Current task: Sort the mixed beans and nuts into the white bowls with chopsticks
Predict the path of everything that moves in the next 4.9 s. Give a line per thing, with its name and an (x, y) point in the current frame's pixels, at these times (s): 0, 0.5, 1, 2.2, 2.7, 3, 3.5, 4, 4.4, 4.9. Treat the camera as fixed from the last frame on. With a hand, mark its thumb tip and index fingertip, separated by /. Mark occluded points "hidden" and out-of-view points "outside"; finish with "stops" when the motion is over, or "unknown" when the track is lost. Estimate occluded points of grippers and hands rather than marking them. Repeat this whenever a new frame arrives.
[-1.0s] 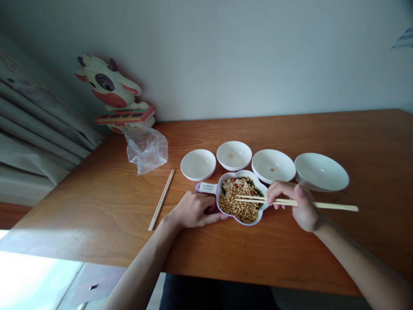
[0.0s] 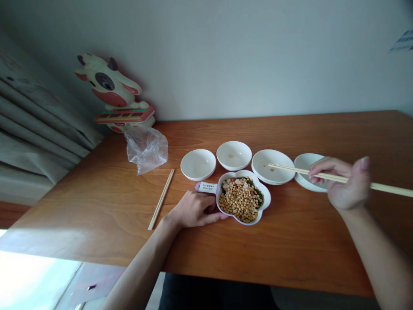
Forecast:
pair of wooden chopsticks: (342, 179) (318, 197) (312, 199) (310, 196) (308, 196) (304, 197) stops
right hand: (370, 159)/(314, 176) (330, 176)/(288, 198) (315, 182)/(282, 201) (317, 178)/(282, 200) (313, 179)/(280, 199) (307, 181)/(277, 200) (306, 182)/(276, 200) (306, 181)/(277, 201) (308, 181)/(277, 201) (303, 182)/(277, 202)

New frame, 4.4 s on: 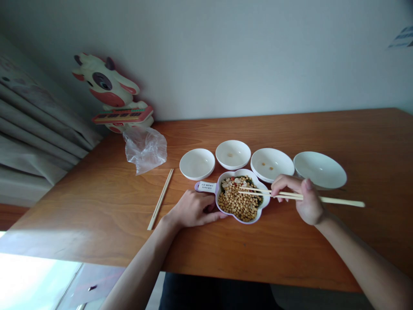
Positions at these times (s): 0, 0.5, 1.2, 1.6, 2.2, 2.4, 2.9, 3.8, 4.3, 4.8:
pair of wooden chopsticks: (300, 197) (300, 197) (311, 189) (302, 193) (303, 192) (304, 193) (301, 193) (300, 194) (306, 198) (303, 198)
right hand: (305, 180)/(274, 199) (300, 180)/(275, 201) (322, 168)/(284, 192) (308, 173)/(278, 195) (304, 173)/(278, 196) (307, 173)/(279, 196) (304, 175)/(276, 196) (302, 179)/(274, 196) (311, 182)/(277, 198) (309, 185)/(275, 196)

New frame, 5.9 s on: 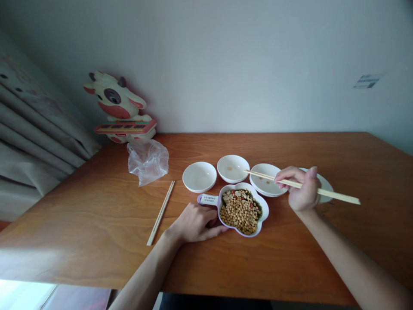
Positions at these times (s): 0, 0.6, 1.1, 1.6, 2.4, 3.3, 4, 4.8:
pair of wooden chopsticks: (299, 185) (299, 190) (298, 190) (301, 189) (304, 188) (303, 188) (298, 191) (273, 218)
left hand: (226, 230)/(211, 228) (217, 189)/(207, 199) (218, 199)/(213, 198) (219, 208)/(211, 214) (224, 209)/(212, 226) (223, 207)/(210, 226) (219, 201)/(211, 213) (219, 201)/(212, 211)
right hand: (313, 169)/(278, 183) (316, 172)/(279, 184) (317, 173)/(283, 187) (320, 171)/(287, 186) (320, 170)/(287, 185) (318, 169)/(287, 184) (308, 173)/(279, 188) (276, 207)/(258, 209)

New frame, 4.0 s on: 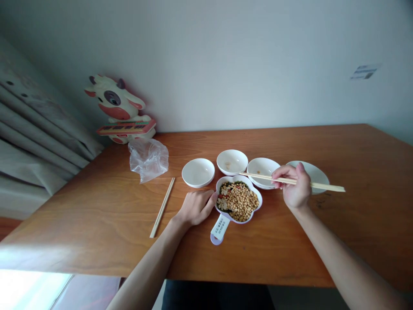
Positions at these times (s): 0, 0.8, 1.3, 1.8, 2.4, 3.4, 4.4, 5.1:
pair of wooden chopsticks: (291, 182) (269, 208) (265, 205) (266, 209) (270, 208) (283, 209) (279, 207) (283, 214)
right hand: (300, 164)/(274, 179) (270, 198)/(254, 201) (266, 198)/(252, 197) (265, 199)/(255, 200) (269, 197)/(257, 199) (285, 198)/(269, 198) stops

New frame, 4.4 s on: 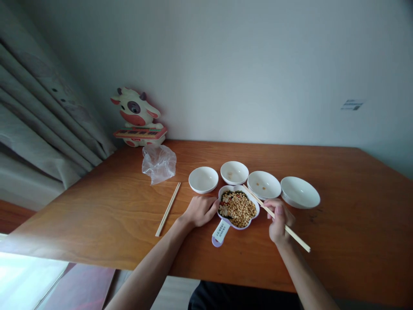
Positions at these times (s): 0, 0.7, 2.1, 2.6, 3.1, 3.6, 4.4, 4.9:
pair of wooden chopsticks: (274, 216) (278, 223) (273, 224) (279, 222) (281, 224) (281, 226) (284, 228) (284, 228)
right hand: (278, 208)/(264, 208) (279, 210)/(264, 210) (278, 214)/(262, 216) (289, 211)/(265, 216) (295, 213)/(266, 220) (294, 214)/(266, 221) (300, 219)/(269, 224) (295, 218)/(268, 224)

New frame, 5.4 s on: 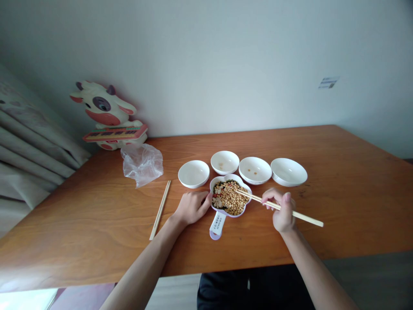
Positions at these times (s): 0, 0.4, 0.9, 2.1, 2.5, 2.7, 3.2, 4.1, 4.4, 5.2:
purple flower-shaped bowl with handle, holding mixed beans: (230, 195) (230, 195) (230, 195) (230, 195) (230, 195) (230, 195) (231, 196) (233, 205) stops
left hand: (212, 195)/(204, 206) (212, 195)/(205, 207) (212, 195)/(204, 207) (212, 195)/(204, 206) (212, 195)/(204, 206) (212, 195)/(204, 206) (211, 194)/(205, 205) (213, 194)/(206, 208) (215, 223)/(202, 215) (205, 205)/(195, 203)

